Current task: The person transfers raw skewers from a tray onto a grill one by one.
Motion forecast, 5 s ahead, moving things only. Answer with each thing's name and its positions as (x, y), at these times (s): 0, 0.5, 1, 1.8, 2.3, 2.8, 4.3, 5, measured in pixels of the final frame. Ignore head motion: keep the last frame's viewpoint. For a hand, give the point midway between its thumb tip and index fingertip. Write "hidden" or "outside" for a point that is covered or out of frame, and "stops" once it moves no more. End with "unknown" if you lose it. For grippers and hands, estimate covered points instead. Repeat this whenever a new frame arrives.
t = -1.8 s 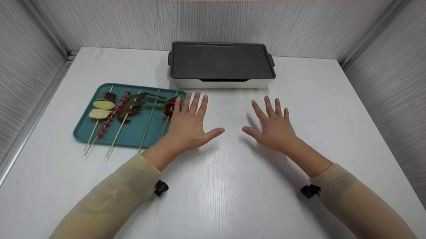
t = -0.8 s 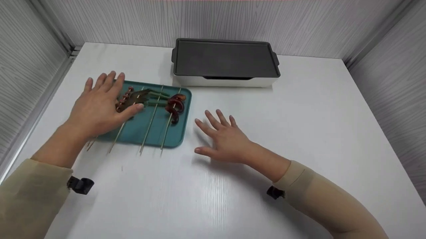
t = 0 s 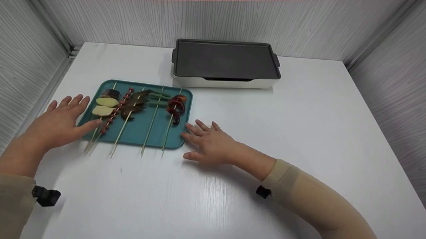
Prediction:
teal tray: (135, 115) (147, 115) (166, 118) stops
red octopus skewer: (173, 114) (186, 112) (203, 112) (195, 112) stops
green bean skewer: (156, 111) (168, 110) (184, 111) (182, 111) stops
shrimp skewer: (131, 110) (144, 111) (161, 113) (155, 113) stops
eggplant slice skewer: (104, 109) (115, 113) (133, 117) stops
small red sausage skewer: (115, 114) (129, 115) (147, 117) (130, 119) (131, 119) (134, 119) (142, 120) (142, 120)
left hand: (91, 107) (101, 118) (119, 128) (118, 128) unknown
right hand: (181, 141) (195, 138) (213, 137) (211, 136) (210, 135) (210, 134) (200, 131) (203, 138)

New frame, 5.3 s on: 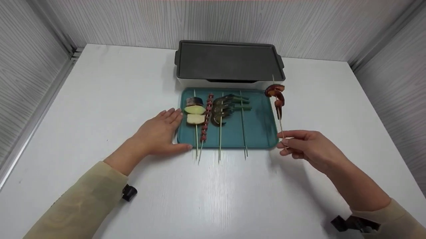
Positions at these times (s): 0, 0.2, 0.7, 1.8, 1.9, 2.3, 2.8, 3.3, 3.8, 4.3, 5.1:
red octopus skewer: (278, 104) (281, 88) (274, 63) stops
green bean skewer: (242, 113) (242, 113) (242, 113) (242, 113) (242, 113) (242, 113) (242, 113) (242, 113) (242, 113) (243, 113) (255, 104)
right hand: (277, 134) (280, 119) (271, 88) (266, 81) (267, 81) (270, 83) (263, 114) (253, 139) (248, 141) (246, 141) (260, 140)

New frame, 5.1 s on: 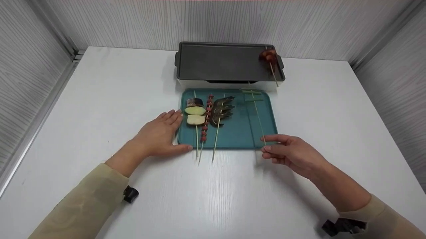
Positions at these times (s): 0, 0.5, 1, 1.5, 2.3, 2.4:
green bean skewer: (255, 105) (260, 87) (257, 66) (254, 61) (249, 63) hidden
right hand: (260, 140) (264, 127) (258, 101) (253, 89) (248, 85) unknown

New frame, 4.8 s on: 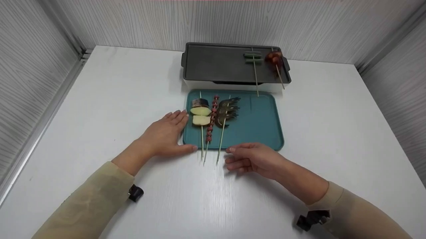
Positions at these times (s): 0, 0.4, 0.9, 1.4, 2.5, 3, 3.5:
shrimp skewer: (226, 116) (226, 115) (227, 115) (229, 116) (238, 63) (231, 62) hidden
right hand: (225, 148) (215, 153) (221, 150) (232, 151) (236, 92) (230, 84) unknown

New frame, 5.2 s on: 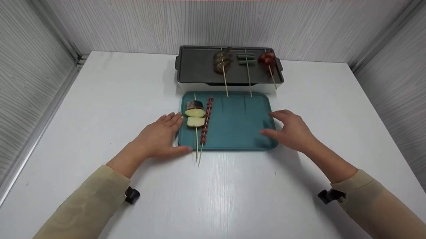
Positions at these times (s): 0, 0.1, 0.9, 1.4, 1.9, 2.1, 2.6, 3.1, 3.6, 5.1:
eggplant slice skewer: (196, 119) (196, 119) (196, 119) (196, 119) (196, 119) (196, 119) (195, 119) (193, 119) (192, 118) (190, 80)
left hand: (184, 129) (184, 129) (184, 129) (182, 144) (193, 154) (195, 154) (197, 154) (190, 151) (187, 148) (185, 114)
right hand: (262, 120) (261, 122) (261, 129) unknown

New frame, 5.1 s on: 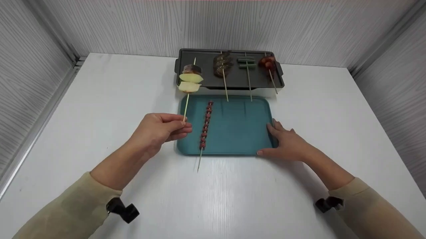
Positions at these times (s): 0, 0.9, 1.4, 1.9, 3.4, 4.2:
eggplant slice skewer: (190, 84) (191, 68) stops
left hand: (184, 118) (188, 94) (186, 92) (184, 93) (196, 159) (200, 160)

